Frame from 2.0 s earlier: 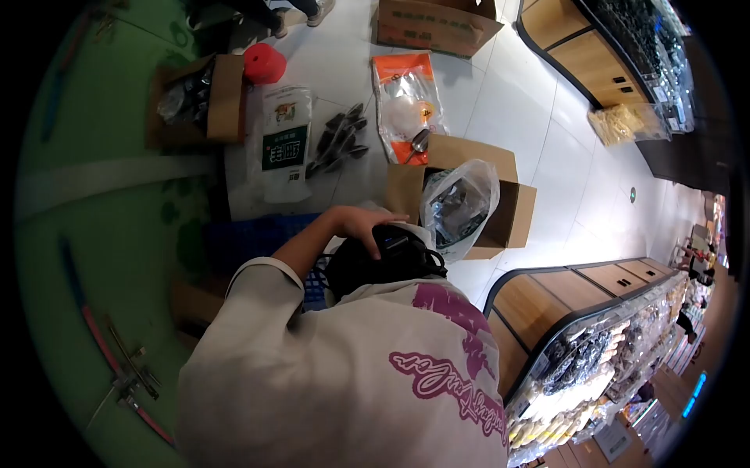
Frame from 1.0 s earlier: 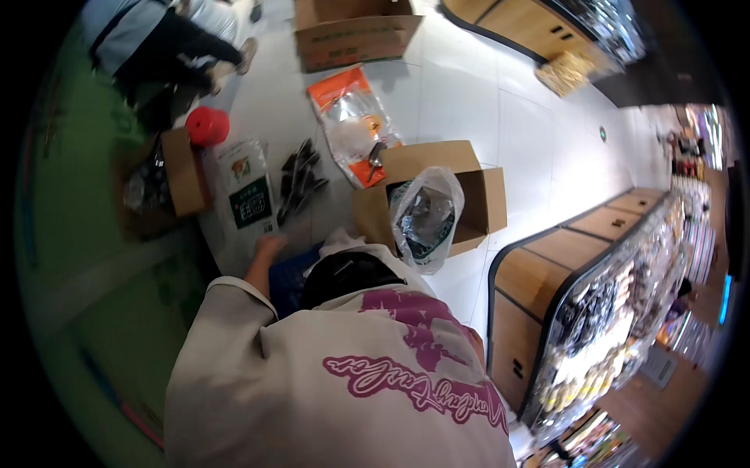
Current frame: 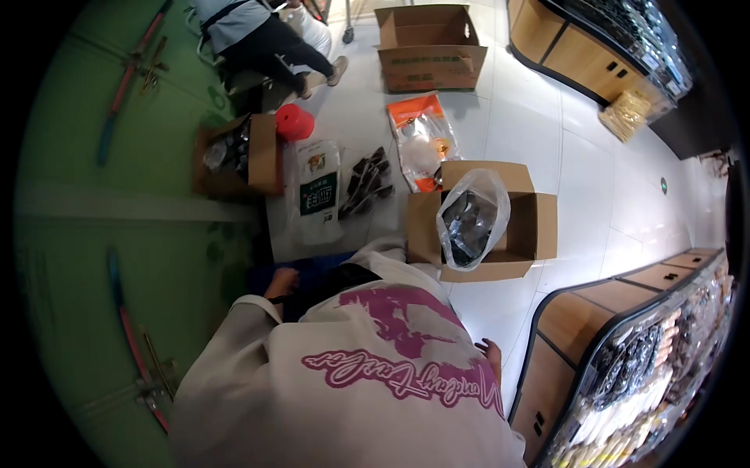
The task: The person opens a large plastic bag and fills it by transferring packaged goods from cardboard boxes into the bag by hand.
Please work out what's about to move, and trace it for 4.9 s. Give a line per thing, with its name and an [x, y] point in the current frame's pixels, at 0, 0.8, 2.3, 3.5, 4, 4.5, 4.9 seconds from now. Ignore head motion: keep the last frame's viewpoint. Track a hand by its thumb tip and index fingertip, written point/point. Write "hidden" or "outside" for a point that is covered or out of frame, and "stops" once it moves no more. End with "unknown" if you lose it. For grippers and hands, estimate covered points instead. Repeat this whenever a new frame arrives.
large white plastic bag with green label: [316, 191] [316, 191] [316, 191] [306, 189] [325, 199] [307, 191] [268, 178]
left hand: [298, 268]/[300, 271] [291, 285]/[294, 287] [266, 271]/[268, 269] [299, 227]/[301, 229] [323, 239]/[333, 245] [304, 229]/[306, 229] [272, 182]/[273, 183]
right hand: [488, 337]/[484, 333] [490, 282]/[486, 280] [355, 56]/[334, 57] [372, 230]/[374, 232] [354, 237]/[356, 241] [356, 221]/[357, 225] [330, 194]/[331, 195]

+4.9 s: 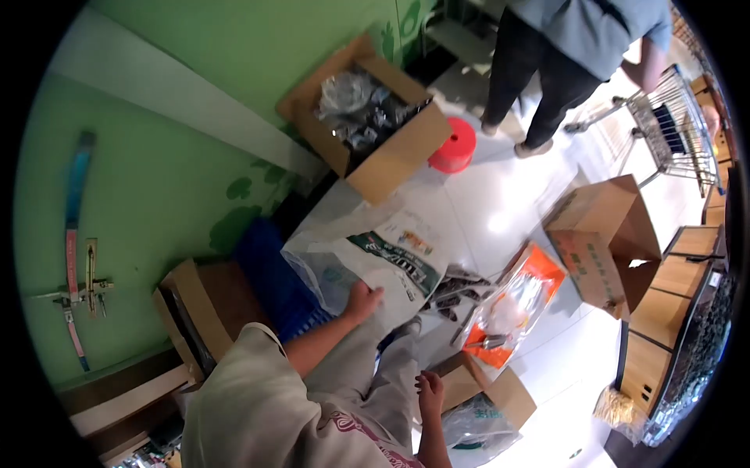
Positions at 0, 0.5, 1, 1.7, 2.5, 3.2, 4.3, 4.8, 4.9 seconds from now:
large white plastic bag with green label: [381, 260] [401, 402] [430, 417] [418, 217] [443, 129] [492, 154] [439, 143] [366, 239] [357, 258]
open cardboard box of dark packets: [366, 117] [366, 117] [366, 117] [366, 117] [361, 113] [362, 124] [320, 190] [311, 197] [311, 197]
left hand: [382, 285]/[380, 277] [451, 409]/[476, 389] [405, 427]/[426, 407] [277, 180]/[282, 177] [294, 129]/[295, 145] [311, 170]/[311, 174] [254, 244]/[253, 248] [289, 289]/[271, 289] [293, 312]/[277, 319]
right hand: [423, 375]/[421, 371] [467, 401]/[505, 379] [467, 394]/[463, 393] [414, 244]/[412, 243] [415, 115]/[417, 125] [477, 151]/[479, 157] [382, 191]/[389, 200] [325, 274]/[333, 276] [307, 297]/[313, 301]

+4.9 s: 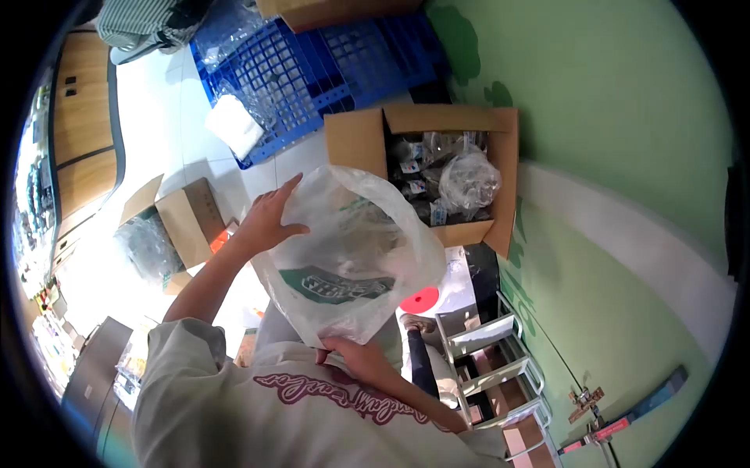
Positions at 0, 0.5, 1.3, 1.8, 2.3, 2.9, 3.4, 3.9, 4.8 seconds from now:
large white plastic bag with green label: [348, 257] [178, 305] [328, 159] [341, 169] [333, 167] [323, 169] [319, 169] [310, 182] [321, 170]
clear packet of brown dried goods: hidden hidden hidden hidden [432, 176] [477, 198] [488, 228] [334, 194] [337, 148]
left hand: [306, 218]/[301, 178] [64, 284]/[59, 269] [247, 193]/[244, 221] [262, 193]/[263, 196] [244, 188]/[252, 192] [226, 187]/[234, 185] [227, 189]/[235, 189] [226, 200]/[234, 200] [200, 171]/[212, 187]
right hand: [327, 339]/[322, 338] [245, 430]/[245, 433] [442, 189]/[440, 195] [435, 177]/[448, 164] [422, 175]/[429, 164] [519, 225]/[517, 219] [569, 261]/[557, 249] [385, 162]/[374, 163] [428, 138]/[425, 139]

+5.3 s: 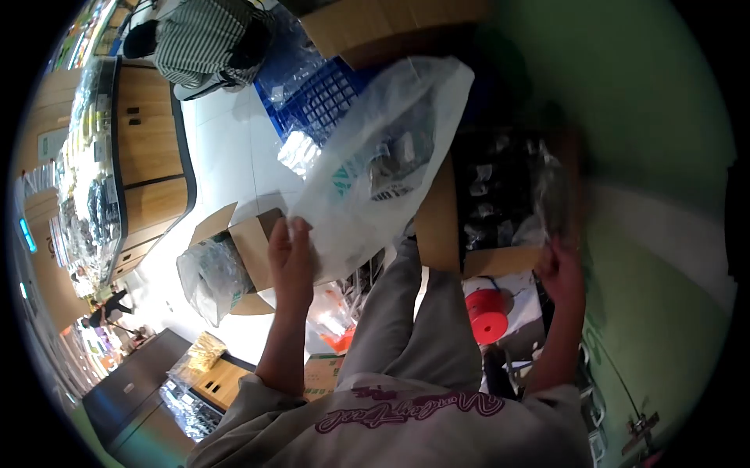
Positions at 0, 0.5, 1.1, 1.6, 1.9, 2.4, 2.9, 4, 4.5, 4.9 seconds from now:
large white plastic bag with green label: [375, 170] [385, 251] [349, 384] [368, 461] [322, 427] [312, 353] [352, 285] [395, 273] [347, 427] outside
clear packet of brown dried goods: [548, 199] [439, 340] [377, 414] [367, 315] hidden hidden hidden hidden hidden hidden
clear packet of brown dried goods: hidden hidden hidden hidden hidden hidden hidden [529, 252] [587, 454] [360, 352]
left hand: [298, 218]/[309, 224] [292, 282]/[298, 278] [254, 380]/[267, 368] [215, 426]/[231, 418] [177, 374]/[189, 367] [179, 316]/[197, 304] [209, 329]/[224, 312] [293, 357]/[303, 335] [229, 419]/[256, 423] [204, 459]/[237, 462]
right hand: [557, 234]/[552, 244] [485, 377]/[503, 380] [433, 416]/[459, 425] [326, 368]/[330, 354] [338, 379]/[335, 352] [535, 318]/[526, 324] [488, 246]/[487, 247] [553, 265]/[554, 263] unknown

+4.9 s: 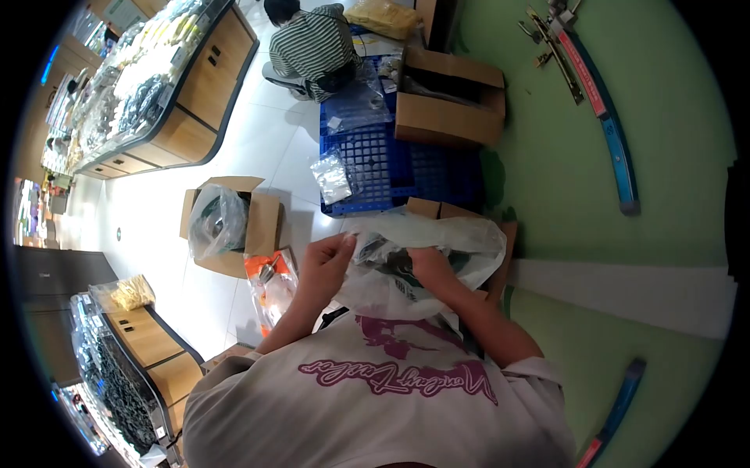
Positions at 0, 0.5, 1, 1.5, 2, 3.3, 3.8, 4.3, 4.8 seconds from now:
large white plastic bag with green label: [420, 260] [396, 261] [391, 269] [401, 249] [435, 230] [404, 226] [367, 230] [380, 241] [409, 233]
clear packet of brown dried goods: hidden hidden hidden hidden hidden hidden [449, 252] [449, 262] [521, 284]
left hand: [350, 235]/[358, 250] [341, 238]/[349, 242] [315, 226]/[319, 224] [304, 223]/[304, 211] [375, 232]/[377, 237] [335, 208]/[331, 211] [317, 249]/[316, 248] [319, 254]/[321, 258] [351, 226]/[348, 236]
right hand: [413, 256]/[409, 252] [401, 268]/[406, 266] [473, 312]/[462, 322] [451, 283]/[452, 285] [442, 233]/[450, 222] [447, 271]/[435, 269] [438, 263]/[446, 256] [461, 269]/[461, 268] [572, 335]/[574, 331]

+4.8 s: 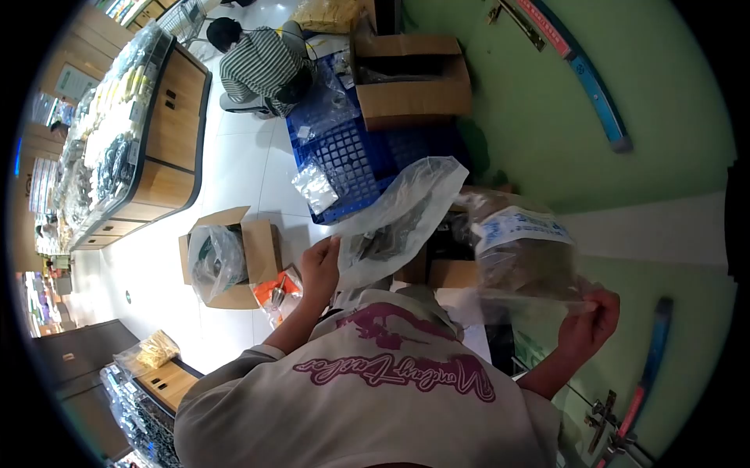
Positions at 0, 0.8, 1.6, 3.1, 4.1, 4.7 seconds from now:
large white plastic bag with green label: [396, 228] [405, 237] [371, 210] [400, 215] [414, 254] [424, 256]
clear packet of brown dried goods: [524, 257] [394, 248] hidden hidden hidden hidden
clear packet of brown dried goods: hidden hidden hidden [484, 253] [394, 265] hidden
left hand: [335, 238]/[335, 247] [325, 232]/[326, 244] [293, 225]/[296, 226] [347, 250]/[347, 255] [341, 251]/[343, 244] [349, 255]/[356, 245]
right hand: [590, 299]/[591, 294] [331, 264]/[332, 263] [475, 259]/[471, 262] [526, 251]/[524, 239] [390, 271]/[401, 266] [404, 254]/[409, 251]

